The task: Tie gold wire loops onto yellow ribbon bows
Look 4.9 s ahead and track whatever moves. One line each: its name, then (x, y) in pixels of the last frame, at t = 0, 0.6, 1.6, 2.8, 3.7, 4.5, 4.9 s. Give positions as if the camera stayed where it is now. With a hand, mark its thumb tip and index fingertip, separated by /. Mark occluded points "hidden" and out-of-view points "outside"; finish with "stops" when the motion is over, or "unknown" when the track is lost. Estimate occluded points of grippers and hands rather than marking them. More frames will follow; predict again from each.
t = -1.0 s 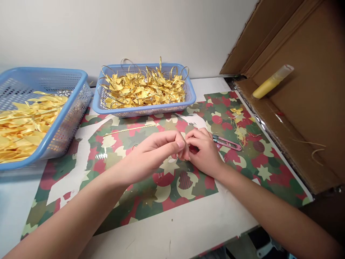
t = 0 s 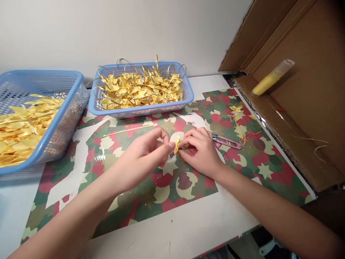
left hand: (174, 143)/(166, 152) (171, 157)/(168, 155) (177, 157)/(170, 168) (177, 157)/(170, 168) (177, 157)/(173, 165) (179, 157)/(175, 168) (182, 161)/(179, 171)
right hand: (180, 148)/(180, 150) (185, 152)/(185, 155) (181, 150)/(180, 154) (183, 148)/(183, 153) stops

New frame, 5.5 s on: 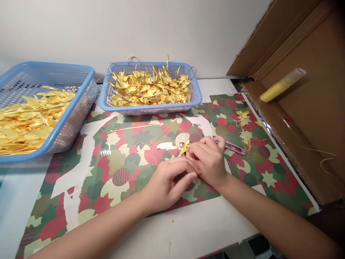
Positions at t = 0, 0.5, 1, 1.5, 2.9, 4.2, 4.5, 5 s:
yellow ribbon bow with gold loop: (185, 147) (185, 149) (184, 149) (182, 149) (180, 148) (148, 165) (133, 175) (142, 174)
pink thread snips: (232, 147) (232, 147) (225, 143) (223, 132) (195, 145) (213, 137) stops
left hand: (195, 174)/(196, 185) (197, 179)/(199, 190) (170, 145)/(173, 157) (173, 143)/(170, 136) (169, 143)/(171, 139) (154, 168)/(157, 160) (137, 176)/(134, 173) (147, 178)/(147, 176)
right hand: (192, 148)/(195, 160) (192, 149)/(194, 160) (219, 146)/(230, 138) (221, 134)/(226, 138) (193, 146)/(198, 144) (170, 162)/(169, 157) (157, 201)/(153, 196) (153, 180)/(151, 186)

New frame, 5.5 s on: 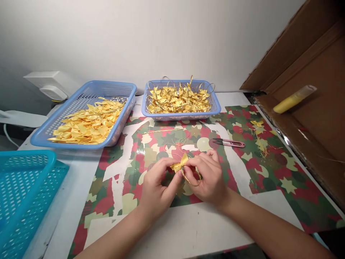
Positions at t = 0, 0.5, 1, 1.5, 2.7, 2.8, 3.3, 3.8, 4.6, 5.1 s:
left hand: (179, 171)/(182, 168) (175, 169)/(184, 166) (177, 170)/(180, 168) (177, 169)/(179, 172) (175, 171)/(176, 178) (176, 171)/(177, 178) (176, 171)/(175, 179) (180, 171)/(180, 175) (176, 174)/(178, 176) (177, 175)/(180, 181)
right hand: (189, 165)/(188, 172) (188, 167)/(189, 175) (188, 168)/(194, 180) (188, 171)/(192, 182) (187, 169)/(190, 177) (188, 169)/(191, 179) (188, 170)/(193, 182) (188, 170)/(191, 178) (187, 167)/(190, 178) (188, 168)/(187, 177)

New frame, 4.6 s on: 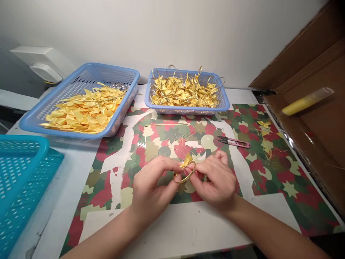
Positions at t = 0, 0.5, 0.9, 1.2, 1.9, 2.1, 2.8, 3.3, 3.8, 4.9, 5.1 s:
left hand: (180, 171)/(183, 174) (181, 173)/(185, 180) (180, 171)/(181, 176) (180, 170)/(182, 177) (178, 163)/(177, 164) (176, 162)/(175, 161) (182, 171)/(182, 166) (179, 173)/(181, 174) (185, 172)/(184, 173) (180, 171)/(183, 173) (181, 171)/(183, 172)
right hand: (192, 165)/(194, 176) (192, 166)/(192, 175) (189, 169)/(190, 177) (190, 170)/(192, 177) (194, 165)/(191, 167) (193, 163)/(191, 166) (192, 167)/(189, 171) (191, 166)/(189, 170) (192, 167)/(197, 173) (191, 167)/(192, 176) (192, 169)/(191, 176)

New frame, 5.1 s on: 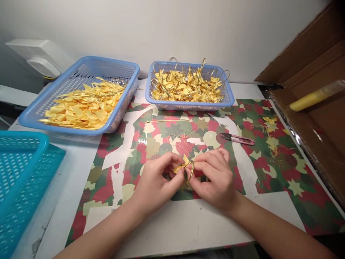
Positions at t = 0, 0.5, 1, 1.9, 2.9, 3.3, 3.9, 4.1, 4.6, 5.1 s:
yellow ribbon bow with gold loop: (185, 166) (186, 166) (185, 167) (187, 181) (185, 175) (184, 172) (183, 172) (182, 167) (182, 161) (184, 161)
left hand: (183, 168)/(185, 170) (182, 169)/(188, 171) (183, 170)/(187, 169) (188, 178)/(181, 178) (181, 171)/(182, 170) (180, 171)/(183, 171) (178, 169)/(184, 171) (177, 166)/(183, 165) (179, 159)/(179, 154) (186, 162)/(182, 154)
right hand: (193, 166)/(193, 174) (191, 164)/(191, 172) (191, 164)/(191, 171) (192, 173)/(189, 179) (189, 169)/(192, 174) (191, 168)/(190, 176) (190, 166)/(192, 174) (189, 163)/(189, 170) (197, 165)/(193, 161) (193, 163)/(194, 165)

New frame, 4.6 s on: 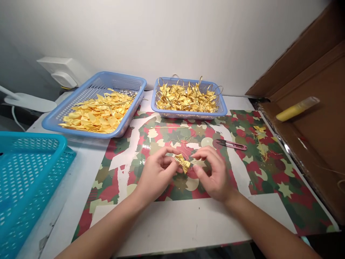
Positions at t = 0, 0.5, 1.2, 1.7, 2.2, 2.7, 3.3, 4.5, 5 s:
left hand: (180, 160)/(180, 157) (186, 162)/(183, 156) (184, 163)/(181, 163) (185, 169)/(185, 168) (181, 172)/(182, 170) (181, 161)/(181, 164) (187, 165)/(182, 160) (179, 155)/(179, 164) (186, 169)/(185, 172)
right hand: (196, 165)/(192, 162) (192, 164)/(194, 166) (192, 165)/(188, 162) (191, 165)/(188, 166) (190, 166)/(189, 172) (190, 165)/(188, 171) (195, 159)/(191, 156) (196, 163)/(195, 151) (194, 164)/(188, 166)

